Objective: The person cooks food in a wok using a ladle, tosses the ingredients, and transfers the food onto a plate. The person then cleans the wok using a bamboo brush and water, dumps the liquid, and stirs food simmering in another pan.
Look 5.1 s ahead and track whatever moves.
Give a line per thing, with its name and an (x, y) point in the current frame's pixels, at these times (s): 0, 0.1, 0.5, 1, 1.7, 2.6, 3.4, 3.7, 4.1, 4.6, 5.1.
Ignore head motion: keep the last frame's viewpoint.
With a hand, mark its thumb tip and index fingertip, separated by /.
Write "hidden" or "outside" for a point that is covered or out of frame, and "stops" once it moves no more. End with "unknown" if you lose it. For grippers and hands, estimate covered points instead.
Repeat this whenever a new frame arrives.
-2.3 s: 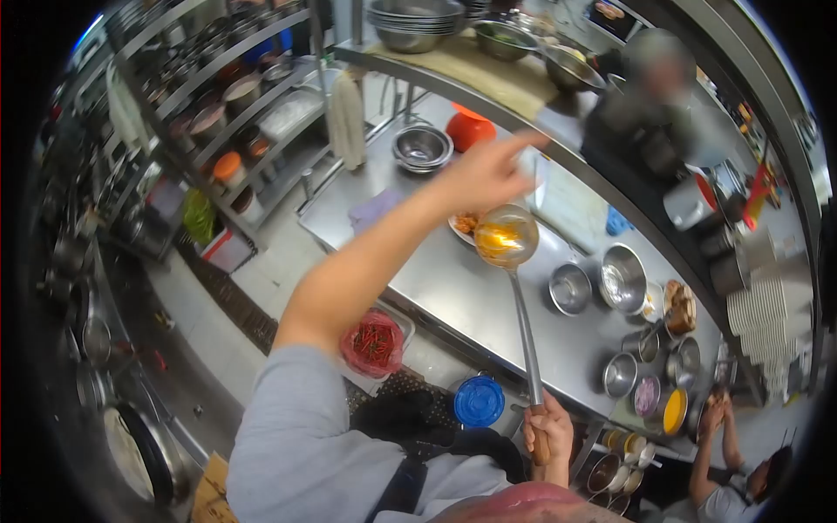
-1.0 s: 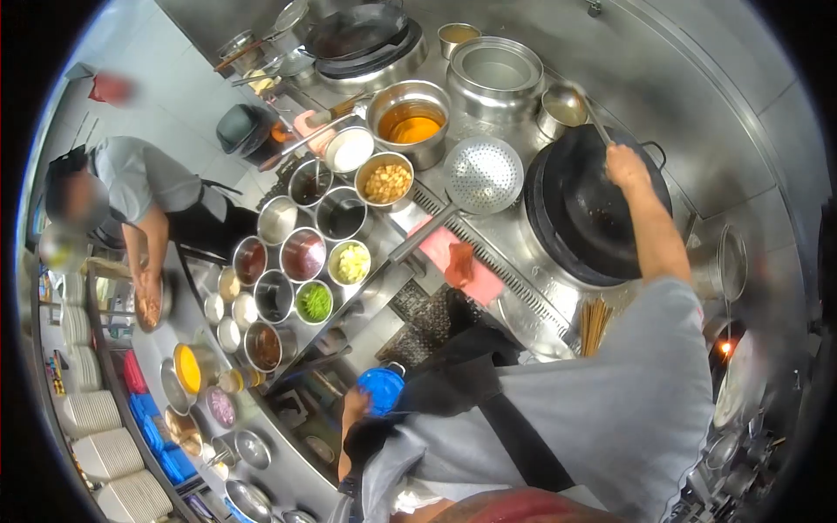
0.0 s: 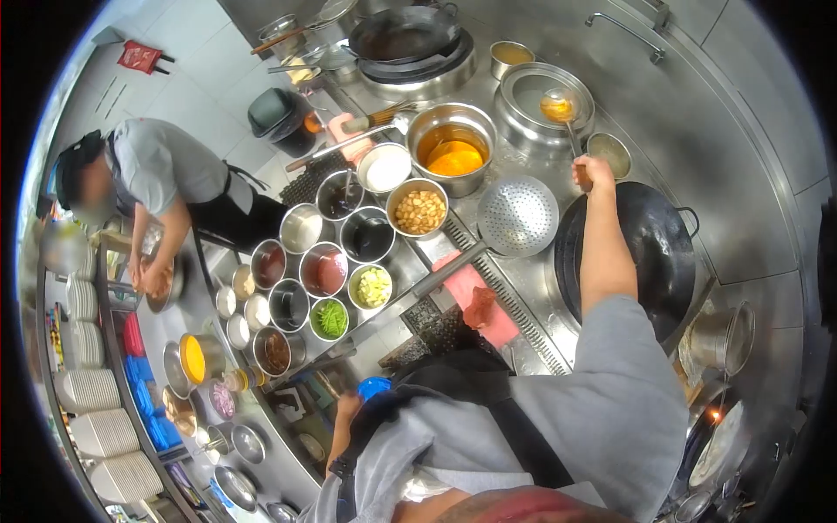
steel ladle with wooden handle: (570, 131) (570, 134) (635, 210) (661, 290) (553, 126) (668, 321) (654, 350) (648, 357) (635, 347) (632, 342) (642, 354)
left hand: (358, 393)/(360, 390) (360, 410)/(362, 409) (367, 398)/(371, 400) (362, 362)/(365, 363) (360, 396)/(363, 394) (360, 379)/(364, 376) (473, 389)/(472, 386) (519, 402)/(517, 397) (539, 412)/(535, 408) (542, 413)/(536, 409) (629, 391)/(630, 390)
right hand: (576, 156)/(575, 159) (579, 153)/(578, 156) (645, 244)/(642, 243) (647, 334)/(653, 322) (562, 143)/(559, 145) (660, 350)/(662, 343) (620, 399)/(639, 378) (632, 394)/(634, 377) (619, 402)/(625, 384) (616, 403)/(620, 387) (569, 431)/(593, 418)

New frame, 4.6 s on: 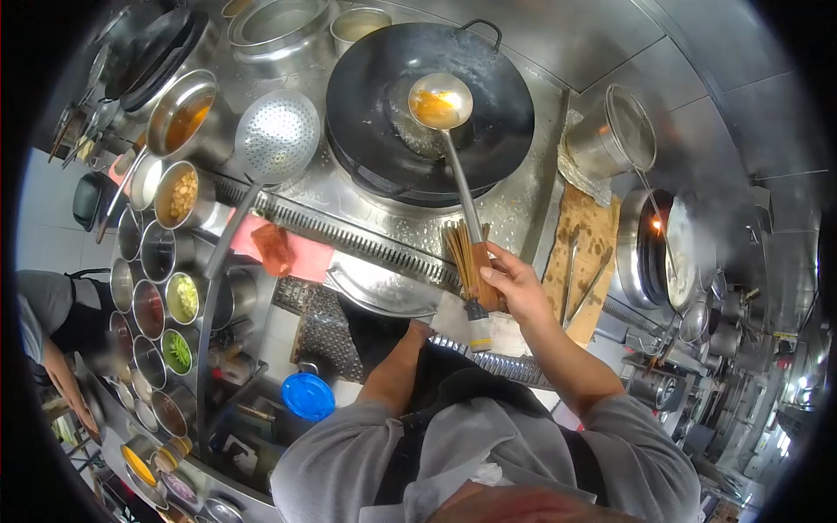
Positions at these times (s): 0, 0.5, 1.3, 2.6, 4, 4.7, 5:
steel ladle with wooden handle: (460, 180) (488, 187) (402, 172) (380, 126) (369, 120) (376, 118) (379, 122)
bamboo wok brush: (468, 285) (474, 274) (474, 141) (457, 128) (460, 77) (460, 86) (466, 92)
left hand: (444, 321)/(436, 320) (491, 241)/(496, 241) (320, 192)/(321, 181) (319, 147)/(316, 141) (292, 151)/(304, 143) (303, 152)/(316, 143) (304, 152)/(316, 144)
right hand: (487, 267)/(486, 244) (470, 329)/(492, 297) (529, 187)/(531, 158) (509, 156)/(499, 141) (491, 111)/(487, 106) (497, 122)/(489, 109) (505, 124)/(497, 109)

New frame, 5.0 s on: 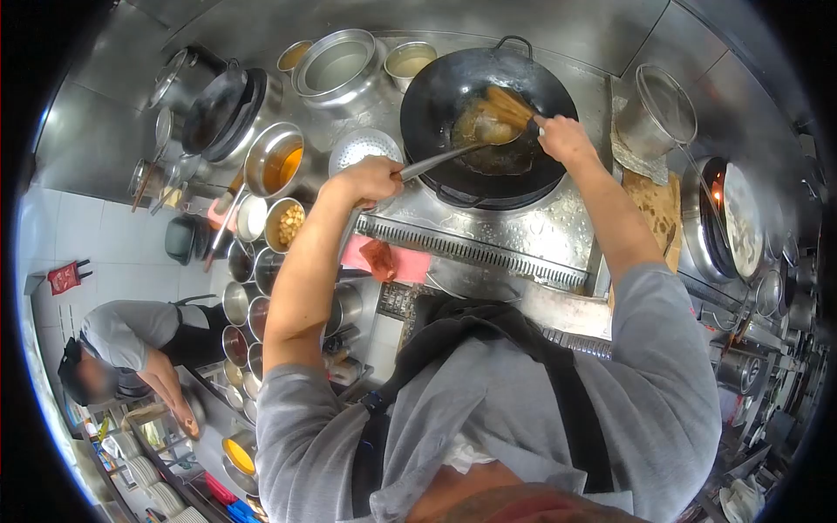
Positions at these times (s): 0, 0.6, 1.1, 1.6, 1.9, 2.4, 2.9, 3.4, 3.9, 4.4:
steel ladle with wooden handle: (447, 156) (432, 177) (418, 171) (437, 167) (440, 179) (455, 185) (526, 141) (581, 219) (580, 232) (580, 232)
bamboo wok brush: (513, 109) (536, 148) (547, 129) (568, 110) (562, 107) (518, 116) (636, 201) (652, 258) (508, 119) (502, 127)
left hand: (397, 184)/(404, 175) (381, 222)/(391, 228) (383, 234)/(374, 236) (396, 224)/(385, 219) (411, 227)/(422, 242) (436, 231)/(453, 233) (502, 225)/(493, 204) (557, 275)/(553, 247) (421, 270)/(417, 258) (382, 258)/(369, 249)
right hand: (548, 132)/(539, 120) (562, 166)/(561, 145) (570, 155)/(571, 133) (603, 148)/(599, 124) (583, 138)/(586, 118) (552, 153)/(550, 134) (649, 247)/(652, 234) (643, 312)/(655, 290) (540, 118)/(536, 106) (536, 119)/(530, 104)

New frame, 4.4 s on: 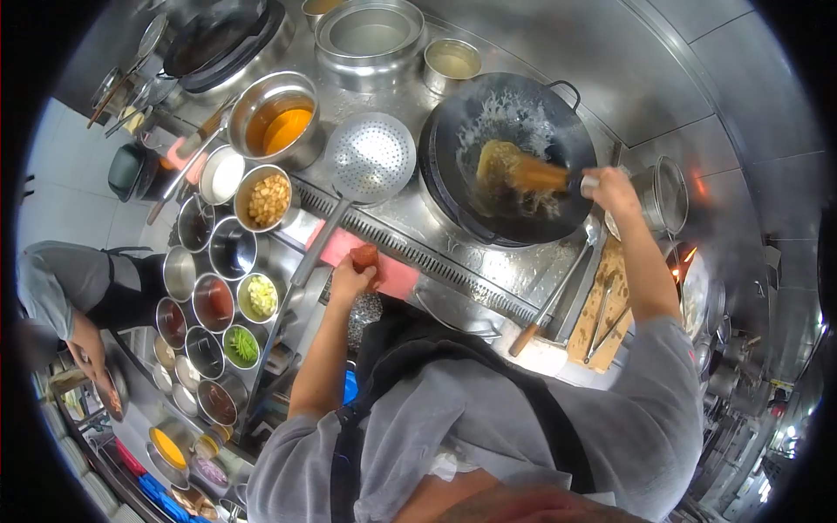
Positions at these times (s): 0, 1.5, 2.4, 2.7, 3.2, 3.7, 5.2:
steel ladle with wooden handle: (564, 281) (564, 281) (564, 281) (564, 281) (564, 281) (564, 281) (435, 36)
black wok with loop handles: (513, 158) (513, 158) (491, 186) (486, 158) (525, 162) (491, 158) (515, 158)
bamboo wok brush: (545, 177) (509, 206) (569, 284) (537, 292) (527, 266) (596, 260) (527, 299)
small reddish-brown cloth: (365, 259) (406, 252) (458, 267) (444, 220) (477, 256) (433, 200) (363, 246)
left hand: (374, 267)/(357, 251) (413, 242)/(416, 243) (456, 252)/(460, 252) (440, 218)/(439, 212) (464, 260)/(464, 224) (432, 212)/(428, 199) (369, 254)/(355, 231)
right hand: (582, 185)/(580, 167) (556, 234)/(558, 210) (590, 338)/(598, 316) (565, 339)/(571, 318) (558, 312)/(559, 287) (596, 304)/(605, 292) (456, 87)/(461, 73)

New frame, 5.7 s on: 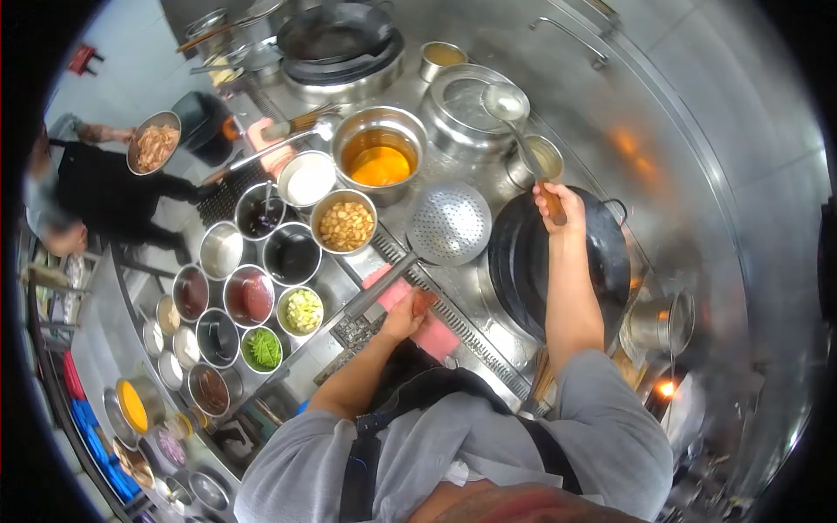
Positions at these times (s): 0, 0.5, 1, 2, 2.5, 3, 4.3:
steel ladle with wooden handle: (524, 148) (594, 282) (639, 352) (566, 403) stops
black wok with loop handles: (565, 261) (565, 261) (565, 261) (557, 257) (562, 257) (565, 258) (601, 287)
bamboo wok brush: (540, 386) (540, 386) (540, 386) (546, 389) (580, 317) (573, 305) (572, 367)
small reddish-brown cloth: (422, 302) (435, 306) (478, 331) (536, 277) (534, 245) (542, 238) (606, 339)
left hand: (424, 312)/(419, 285) (430, 308)/(428, 288) (466, 308)/(465, 307) (516, 261)/(516, 256) (513, 241)/(512, 239) (520, 242)/(517, 240) (562, 318)/(586, 273)
right hand: (549, 182)/(542, 180) (622, 344)/(610, 331) (608, 407)/(627, 391) (531, 421)/(546, 410) (602, 346)/(612, 329) (597, 334)/(602, 318) (566, 399)/(571, 382)

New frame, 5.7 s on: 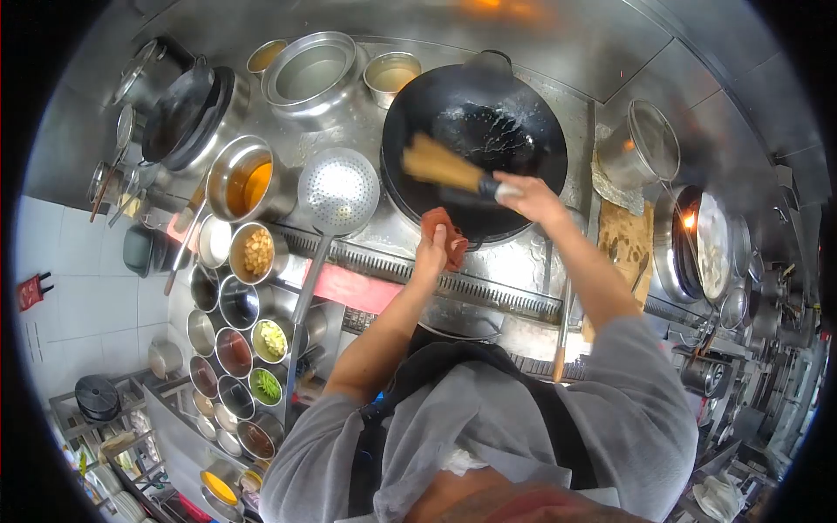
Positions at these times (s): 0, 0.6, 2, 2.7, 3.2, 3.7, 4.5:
bamboo wok brush: (458, 171) (478, 197) (529, 303) (529, 303) (529, 303) (529, 303) hidden
small reddish-brown cloth: (443, 234) (371, 281) (372, 297) stops
left hand: (439, 224)/(437, 217) (384, 287)/(369, 268) (668, 365)/(671, 357) (722, 315)/(719, 308) (719, 309)/(716, 306) stops
right hand: (510, 188)/(507, 161) (535, 223)/(528, 197) (622, 409)/(622, 406) (637, 424)/(635, 423) (668, 386)/(664, 388) (663, 341)/(661, 338) (670, 342)/(669, 337)

